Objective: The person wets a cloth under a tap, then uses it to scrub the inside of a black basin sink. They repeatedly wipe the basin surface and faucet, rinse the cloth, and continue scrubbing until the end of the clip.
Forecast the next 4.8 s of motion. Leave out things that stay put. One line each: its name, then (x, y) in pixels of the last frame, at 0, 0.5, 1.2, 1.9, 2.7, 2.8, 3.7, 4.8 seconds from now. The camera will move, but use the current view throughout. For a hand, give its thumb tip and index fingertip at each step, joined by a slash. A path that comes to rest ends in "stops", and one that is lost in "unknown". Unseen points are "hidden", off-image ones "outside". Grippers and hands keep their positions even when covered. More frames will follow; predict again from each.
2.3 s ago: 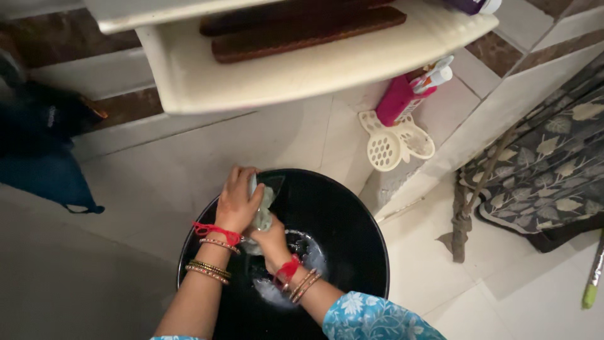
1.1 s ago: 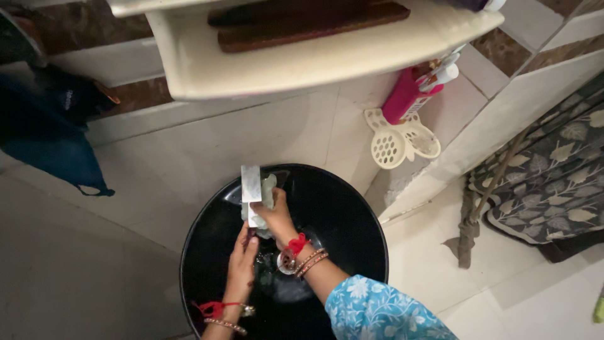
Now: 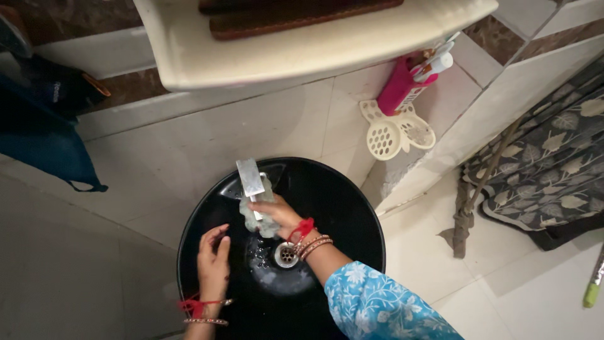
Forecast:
pale grey-green cloth: (259, 215) (280, 191) (277, 189) (277, 173) (274, 175) (275, 174) (276, 170) (304, 193)
left hand: (226, 238)/(224, 227) (228, 224)/(218, 208) (274, 220)/(261, 194) (272, 217)/(265, 193) (272, 218)/(266, 197) (269, 216)/(265, 194) (267, 214)/(264, 193) (254, 225)/(248, 202)
right hand: (251, 206)/(249, 199) (282, 193)/(289, 186) (275, 212)/(276, 179) (284, 177)/(277, 164) (283, 195)/(271, 178) (283, 192)/(273, 179) (285, 184)/(274, 173) (293, 202)/(301, 193)

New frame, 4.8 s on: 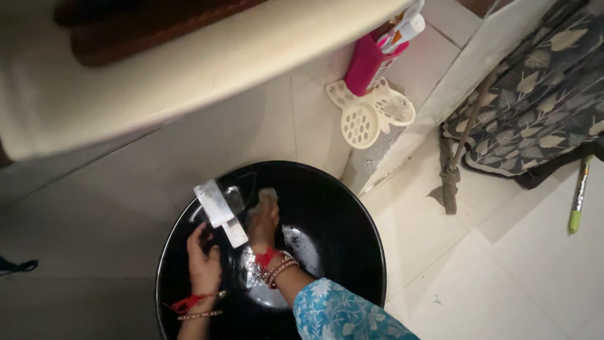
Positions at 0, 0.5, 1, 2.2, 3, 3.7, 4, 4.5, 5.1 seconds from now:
pale grey-green cloth: (267, 197) (209, 257) (160, 200) (162, 200) (194, 242) (241, 235) (244, 225) (250, 227) (241, 215)
left hand: (216, 247)/(204, 224) (227, 267)/(205, 239) (169, 222)/(157, 190) (181, 201)/(180, 186) (200, 250)/(182, 237) (190, 220)/(169, 191) (224, 216)/(197, 182) (206, 208)/(203, 191) (199, 204)/(203, 191)
right hand: (256, 210)/(264, 199) (216, 241)/(204, 246) (223, 245)/(223, 238) (222, 232)/(212, 235) (200, 272)/(203, 253) (227, 252)/(249, 230) (224, 241)/(251, 220) (228, 241)/(250, 221) (218, 238)/(246, 209)

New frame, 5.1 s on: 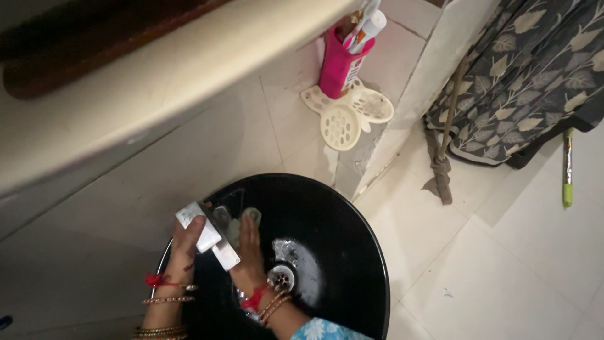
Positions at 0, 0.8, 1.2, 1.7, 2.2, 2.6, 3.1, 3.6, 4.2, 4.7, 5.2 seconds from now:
pale grey-green cloth: (242, 225) (254, 242) (235, 250) (206, 266) (165, 300) outside (211, 275) (260, 304) (273, 323) (253, 339) (292, 295)
left hand: (197, 218)/(201, 205) (209, 205)/(206, 194) (209, 204)/(207, 192) (198, 207)/(193, 193) (111, 261)/(114, 245) (171, 274)/(158, 251) (179, 276)/(161, 251) (183, 271)/(160, 244) (182, 268)/(158, 243) (203, 288)/(179, 253) (237, 323)/(215, 294)
right hand: (221, 249)/(247, 217) (239, 238)/(261, 225) (221, 256)/(235, 243) (191, 285)/(197, 256) (163, 339)/(158, 303) outside/(190, 336) (208, 299)/(208, 264) (262, 327)/(264, 306) outside/(272, 330) outside (288, 316)/(294, 308)

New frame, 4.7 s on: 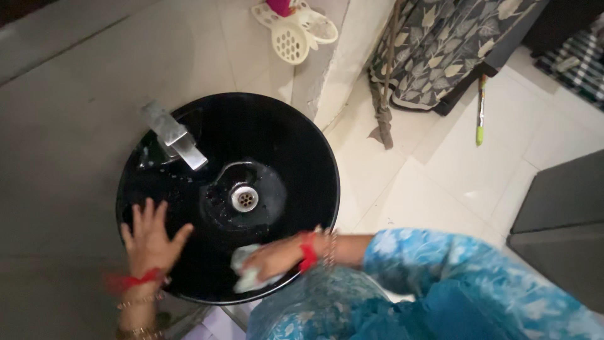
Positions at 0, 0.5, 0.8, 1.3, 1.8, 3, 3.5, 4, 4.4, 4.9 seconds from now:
pale grey-green cloth: (247, 267) (277, 232) (296, 244) (258, 140) (214, 151) (283, 258) (250, 179) (227, 248) (238, 198) (247, 231)
left hand: (193, 227)/(163, 203) (231, 258)/(205, 239) (212, 238)/(185, 218) (167, 215)/(117, 195) (194, 204)/(152, 179) (189, 199)/(149, 169) (197, 201)/(148, 167) (198, 198)/(150, 166) (196, 203)/(151, 169) (196, 205)/(147, 170)
right hand: (261, 282)/(243, 274) (276, 248)/(281, 243) (289, 236)/(278, 231) (262, 165)/(249, 145) (225, 174)/(204, 159) (291, 265)/(285, 259) (250, 190)/(245, 184) (242, 260)/(217, 249) (248, 226)/(233, 210) (242, 241)/(246, 232)

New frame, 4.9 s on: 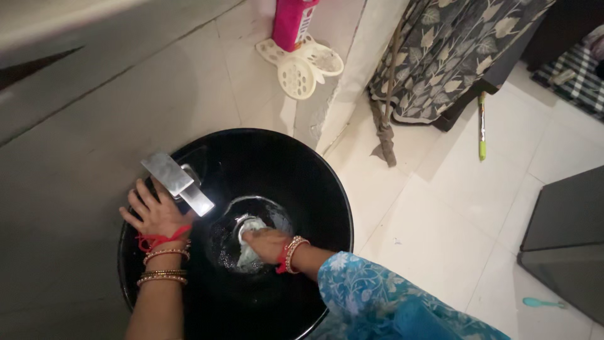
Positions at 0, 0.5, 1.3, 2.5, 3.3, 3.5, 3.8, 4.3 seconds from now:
pale grey-green cloth: (250, 242) (243, 223) (245, 229) (255, 229) (234, 223) (247, 216) (255, 232) (217, 235)
left hand: (198, 213)/(151, 177) (201, 209)/(155, 173) (205, 210)/(161, 176) (210, 204)/(165, 174) (200, 226)/(167, 195) (190, 235)/(153, 205) (207, 235)/(168, 211) (191, 228)/(213, 217)
right hand: (245, 252)/(248, 242) (246, 235)/(239, 229) (260, 241)/(259, 235) (257, 234)/(262, 231) (238, 241)/(223, 228) (248, 234)/(235, 212) (257, 236)/(253, 221) (219, 229)/(217, 215)

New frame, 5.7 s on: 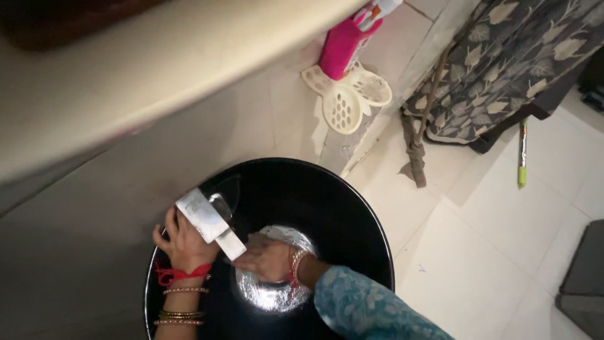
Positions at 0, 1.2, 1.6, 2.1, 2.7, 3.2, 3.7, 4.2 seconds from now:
pale grey-green cloth: (271, 237) (300, 238) (288, 329) (304, 226) (313, 236) (256, 202) (256, 185) (315, 256)
left hand: (223, 229)/(191, 203) (204, 242)/(158, 213) (205, 240)/(159, 210) (192, 239)/(153, 221) (194, 238)/(156, 223) (211, 243)/(164, 224) (208, 241)/(168, 223) (204, 249)/(168, 223)
right hand: (260, 275)/(237, 263) (308, 252)/(299, 238) outside/(294, 338) (314, 248)/(306, 240) (310, 257)/(309, 247) (239, 220)/(232, 199) (254, 198)/(242, 174) (317, 282)/(311, 258)

